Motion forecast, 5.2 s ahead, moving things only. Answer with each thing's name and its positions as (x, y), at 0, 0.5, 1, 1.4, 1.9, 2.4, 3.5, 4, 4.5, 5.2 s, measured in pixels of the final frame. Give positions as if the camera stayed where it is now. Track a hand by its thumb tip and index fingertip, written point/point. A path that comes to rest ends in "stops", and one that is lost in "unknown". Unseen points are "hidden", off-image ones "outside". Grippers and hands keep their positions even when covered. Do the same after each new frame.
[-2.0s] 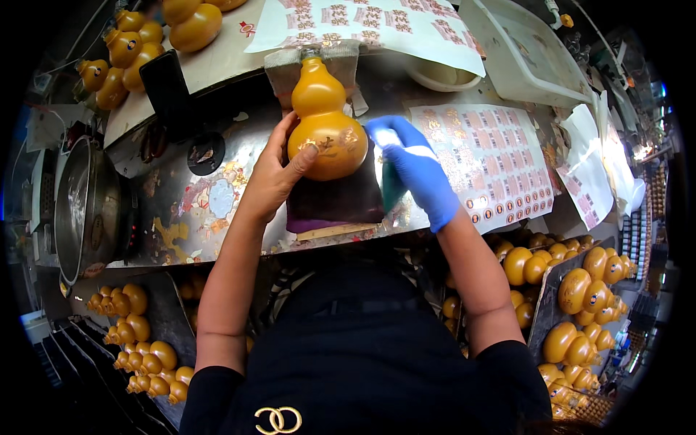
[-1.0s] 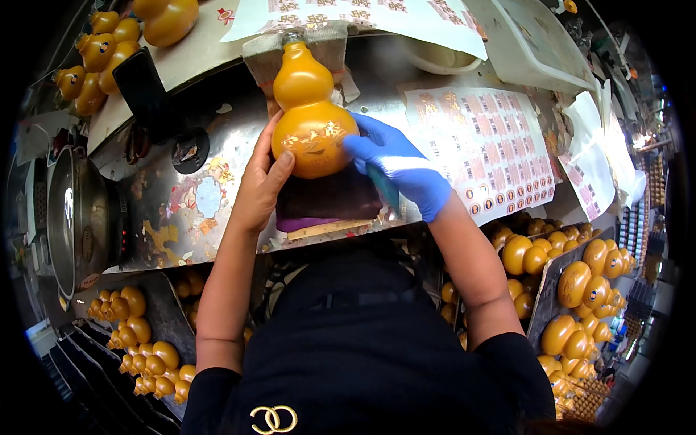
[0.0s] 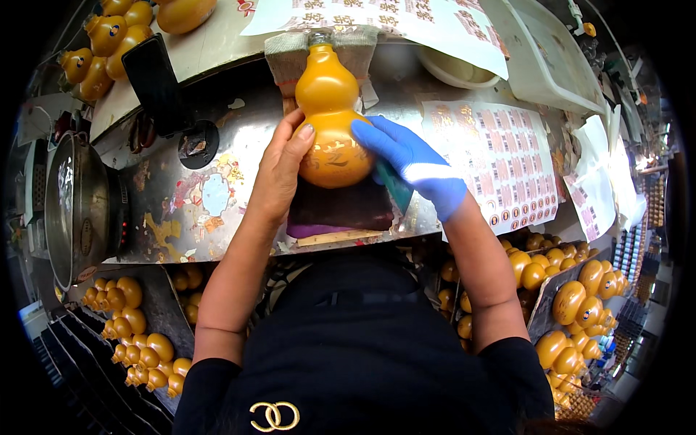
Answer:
green plastic scraper: (396, 187) (395, 188) (395, 189) (403, 161) (379, 142) (398, 138) (326, 138) (332, 125) (460, 186) (462, 168)
left hand: (315, 129)/(310, 106) (330, 123)/(308, 97) (301, 135)/(309, 117) (280, 123)/(298, 110) (303, 125)/(306, 106) (277, 121)/(299, 109) (286, 111)/(321, 111) (259, 124)/(315, 115) (336, 193)/(280, 112) (288, 170)/(269, 111)
right hand: (357, 128)/(353, 139) (363, 125)/(353, 130) (360, 130)/(349, 135) (408, 110)/(381, 126) (380, 144)/(391, 125) (392, 141)/(405, 128) (336, 139)/(321, 110) (340, 118)/(332, 87) (480, 159)/(463, 165) (519, 231)/(518, 227)

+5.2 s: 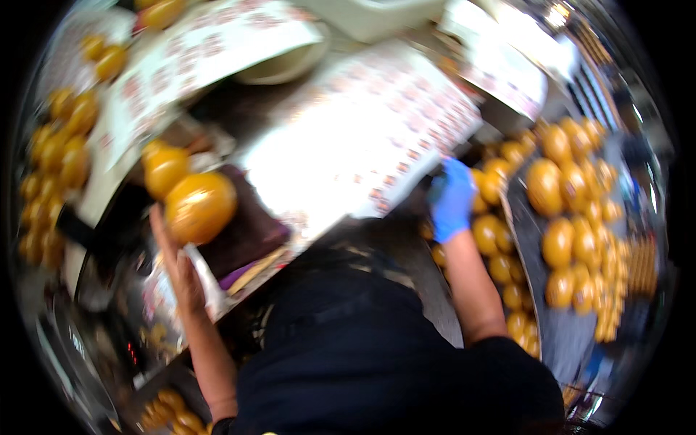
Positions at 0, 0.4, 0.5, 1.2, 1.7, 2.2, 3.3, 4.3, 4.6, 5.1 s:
yellow gourd-shaped bottle: (189, 196) (218, 181) stops
green plastic scraper: (297, 155) (272, 147) (237, 143) (248, 172) (247, 175) (245, 174) (250, 176) (240, 168) (188, 145) (150, 140)
small round blue-and-gold decal: hidden (204, 151) (178, 166) (181, 164) (179, 165) stops
left hand: (179, 244)/(157, 205) (166, 180)/(172, 164) (167, 178)/(174, 161) (170, 172)/(174, 159) (167, 169)/(175, 159) (165, 165)/(176, 156) (168, 169)/(178, 153) (157, 167)/(178, 153) (173, 170)/(180, 154) (168, 175)/(179, 155)
right hand: (447, 160)/(444, 157) (210, 145)/(212, 136) (181, 161)/(183, 149) (175, 152)/(198, 152) (175, 164)/(197, 159) (172, 163)/(197, 158) (178, 165)/(202, 156) (182, 140)/(191, 159) (174, 125)/(176, 126) (156, 150)/(144, 142)

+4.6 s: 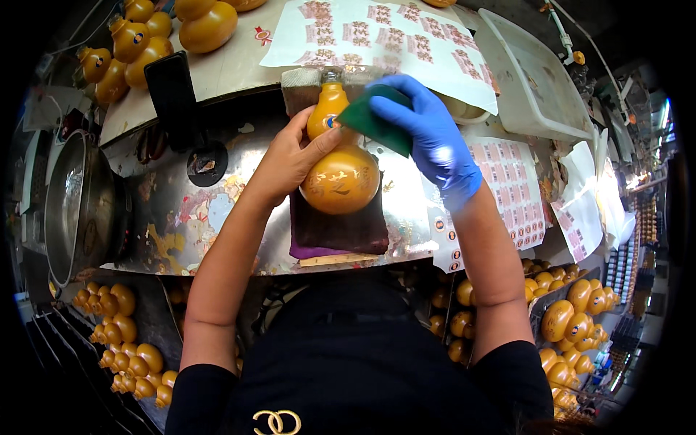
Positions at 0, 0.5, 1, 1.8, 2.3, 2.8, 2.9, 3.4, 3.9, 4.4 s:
yellow gourd-shaped bottle: (338, 159) (336, 157) (338, 158) (337, 161) (342, 197) (215, 205) (149, 182) (118, 102) (113, 109) (108, 108)
green plastic scraper: (375, 120) (352, 87) (355, 123) (327, 137) (406, 206) (411, 245) (390, 244) (390, 237) (381, 229) (381, 236)
small round blue-and-gold decal: (332, 122) (333, 121) (331, 121) (330, 125) hidden hidden hidden (98, 101) hidden hidden
left hand: (339, 127)/(336, 113) (329, 126)/(335, 113) (324, 103)/(342, 109) (301, 92)/(339, 108) (355, 172)/(368, 141) (139, 213)/(139, 184) (78, 182)/(82, 162) (82, 71)/(81, 72) (69, 86)/(47, 92) (99, 302)/(96, 307)
right hand: (381, 94)/(369, 92) (349, 100)/(347, 84) (365, 127)/(358, 107) (356, 145)/(341, 135) (369, 141)/(360, 127) (376, 154)/(359, 143) (350, 163)/(335, 151) (362, 169)/(351, 164) (343, 161)/(330, 156) (350, 168)/(336, 162)

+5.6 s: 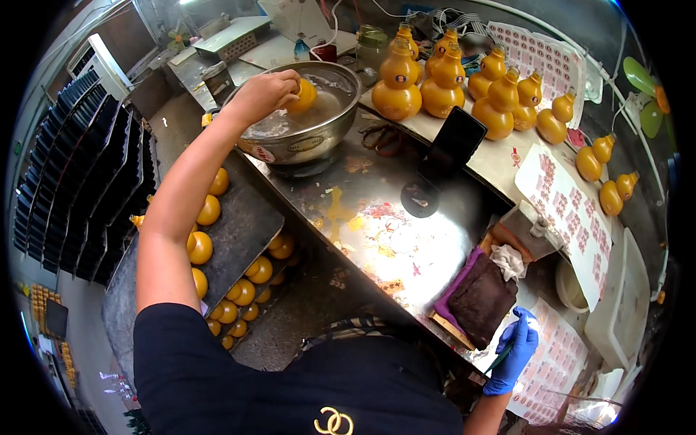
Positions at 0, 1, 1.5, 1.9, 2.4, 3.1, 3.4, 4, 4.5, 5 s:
yellow gourd-shaped bottle: (298, 95) (257, 94) (435, 206) (491, 252) (492, 256) (474, 251) (472, 249) (477, 249) (488, 265) (498, 271)
green plastic scraper: (500, 357) (492, 353) (475, 346) (480, 330) (490, 407) (557, 386) (549, 408) (541, 423) (559, 417) (552, 363)
left hand: (293, 95)/(294, 89) (259, 64)/(247, 61) (447, 121)/(440, 123) (507, 257)/(523, 218) (481, 292)/(509, 254) (464, 286)/(483, 243) (462, 283)/(481, 239) (467, 283)/(485, 240) (473, 299)/(496, 257) (480, 303)/(512, 268)
right hand: (526, 317)/(517, 311) (512, 311)/(504, 305) (473, 304)/(503, 261) (499, 286)/(509, 278) (523, 390)/(528, 385) (576, 375)/(574, 377) (567, 397)/(564, 401) (555, 405)/(555, 408) (580, 401)/(576, 404) (566, 316)/(562, 317)

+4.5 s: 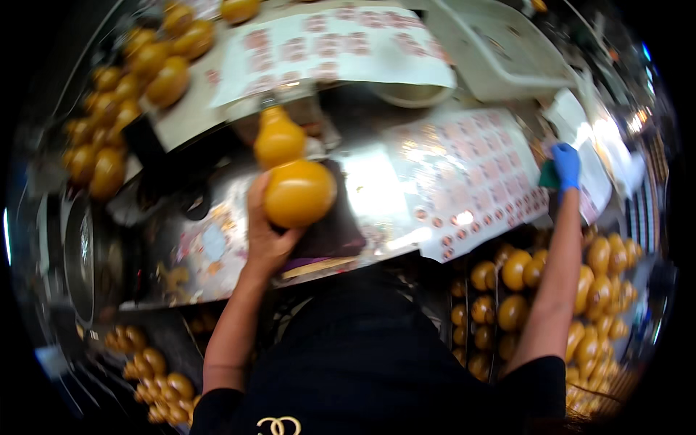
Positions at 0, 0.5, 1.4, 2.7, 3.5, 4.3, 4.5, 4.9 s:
green plastic scraper: (549, 175) (449, 188) (361, 232) (359, 244) (356, 241) (320, 214) (335, 212) (294, 211)
barcode label decal: hidden (382, 135) (297, 196) (293, 195) (292, 193) (290, 195) (297, 191) (300, 185)
left hand: (304, 221)/(267, 176) (306, 220)/(275, 175) (292, 210)/(260, 159) (285, 203)/(259, 161) (283, 200)/(261, 161) (288, 211)/(261, 160) (289, 212)/(261, 158) (263, 193)/(264, 158)
right hand: (553, 146)/(552, 150) (400, 133)/(401, 136) (308, 183)/(314, 152) (303, 208)/(310, 167) (299, 199)/(316, 166) (315, 215)/(329, 194) (332, 206)/(346, 190) (299, 240)/(285, 227)

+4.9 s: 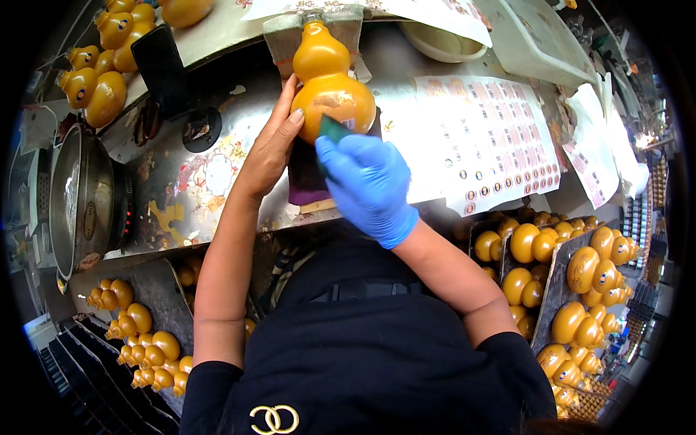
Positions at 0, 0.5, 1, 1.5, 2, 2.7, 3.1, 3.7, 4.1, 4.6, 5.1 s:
green plastic scraper: (334, 132) (415, 143) (401, 142) (399, 142) (387, 168) (340, 70) (319, 109) (381, 124) (385, 120) (320, 158) (338, 85)
left hand: (297, 110)/(297, 80) (335, 106)/(299, 70) (318, 98)/(301, 75) (319, 83)/(302, 70) (322, 86)/(310, 71) (329, 104)/(302, 69) (307, 90)/(305, 72) (314, 101)/(289, 68) (304, 93)/(293, 70) (299, 92)/(305, 77) (296, 92)/(302, 78)
right hand: (332, 166)/(323, 146) (390, 96)/(382, 92) (346, 89)/(350, 98) (352, 77)/(348, 99) (347, 105)/(347, 98) (340, 65)/(331, 47) (341, 132)/(313, 114) (380, 117)/(394, 105) (381, 121)/(405, 97) (334, 191)/(318, 178) (333, 76)/(335, 60)

